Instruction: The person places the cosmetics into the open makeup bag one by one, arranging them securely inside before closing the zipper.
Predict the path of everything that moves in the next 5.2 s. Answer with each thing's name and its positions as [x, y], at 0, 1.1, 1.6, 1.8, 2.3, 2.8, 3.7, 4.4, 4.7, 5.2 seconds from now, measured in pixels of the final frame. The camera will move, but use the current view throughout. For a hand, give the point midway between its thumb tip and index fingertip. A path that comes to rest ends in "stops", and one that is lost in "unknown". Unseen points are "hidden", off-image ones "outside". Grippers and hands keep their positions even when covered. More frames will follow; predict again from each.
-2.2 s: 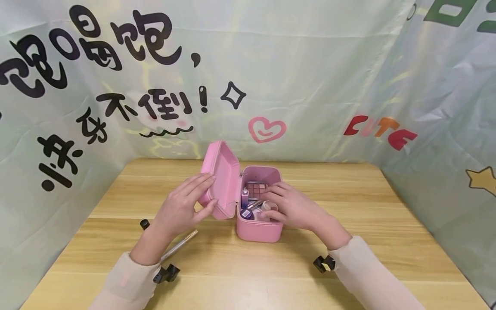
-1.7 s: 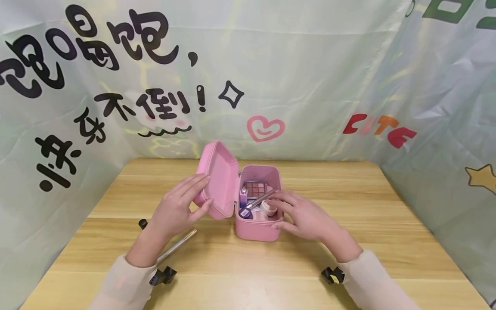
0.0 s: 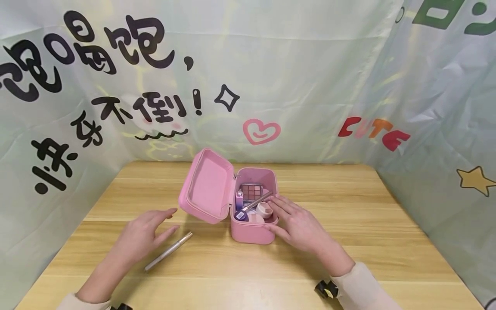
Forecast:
silver cosmetic pen: [168, 251] [172, 250] [175, 251] [176, 250] [186, 248] [203, 247] [238, 228] [245, 210] [247, 205] [251, 202]
left hand: [179, 220] [184, 246] [187, 249] [189, 249] [198, 249] [217, 248] [246, 231] [255, 220] [257, 215] [265, 210]

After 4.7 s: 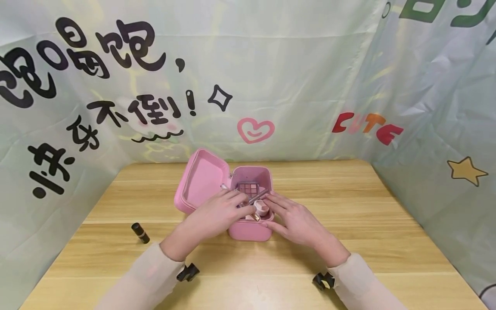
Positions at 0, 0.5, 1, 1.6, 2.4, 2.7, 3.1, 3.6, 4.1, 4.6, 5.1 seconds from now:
silver cosmetic pen: [241, 202] [246, 200] [250, 199] [251, 204] stops
left hand: [252, 213] [260, 207] [263, 206] [263, 207] [253, 214] [249, 219] [239, 232] [224, 243] [200, 239] [180, 227] [164, 218]

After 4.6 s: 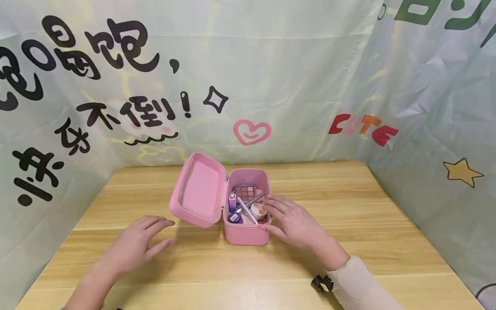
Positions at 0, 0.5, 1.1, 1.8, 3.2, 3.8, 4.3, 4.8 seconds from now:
black lipstick tube: [134, 240] [134, 240] [134, 240] [130, 240] [165, 225] [199, 214] [225, 206] [241, 194]
left hand: [176, 233] [159, 224] [146, 225] [137, 237] [173, 222] [207, 213] [233, 206] [249, 193]

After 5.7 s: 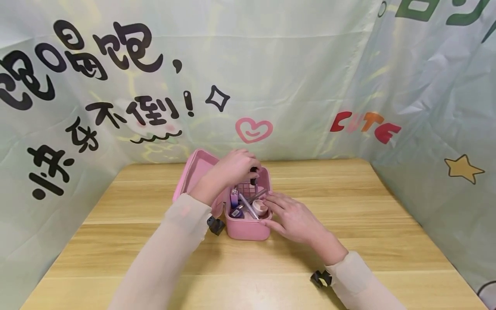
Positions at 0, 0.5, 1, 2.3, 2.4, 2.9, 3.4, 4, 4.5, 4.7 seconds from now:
black lipstick tube: [253, 176] [258, 177] [260, 179] stops
left hand: [263, 173] [266, 176] [265, 179] [268, 179] [268, 178] [270, 172] [270, 171] [262, 173] [241, 180] [229, 183]

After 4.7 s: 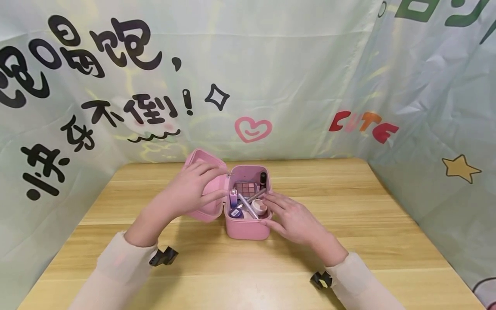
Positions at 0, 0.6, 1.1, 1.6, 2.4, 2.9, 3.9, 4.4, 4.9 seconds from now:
pink makeup case: [227, 197] [227, 197] [227, 197] [227, 197] [230, 197] [235, 195] [245, 193] stops
left hand: [230, 183] [201, 194] [192, 194] [188, 195] [195, 191] [208, 186] [248, 191] [265, 199] [272, 203]
right hand: [267, 212] [267, 212] [267, 212] [267, 213] [266, 213] [267, 212] [268, 212] [273, 203] [275, 194]

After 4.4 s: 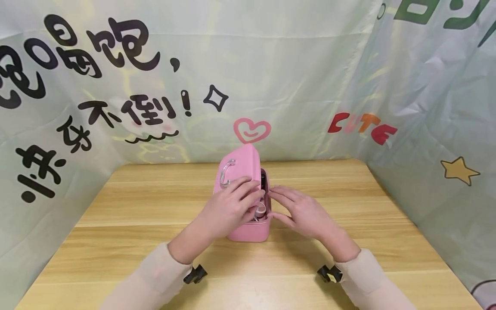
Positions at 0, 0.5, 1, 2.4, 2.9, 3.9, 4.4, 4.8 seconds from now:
left hand: [264, 201] [271, 205] [273, 208] [256, 211] [245, 208] [226, 207] stops
right hand: [272, 206] [274, 196] [272, 199] [272, 208] [263, 210] [263, 210] unknown

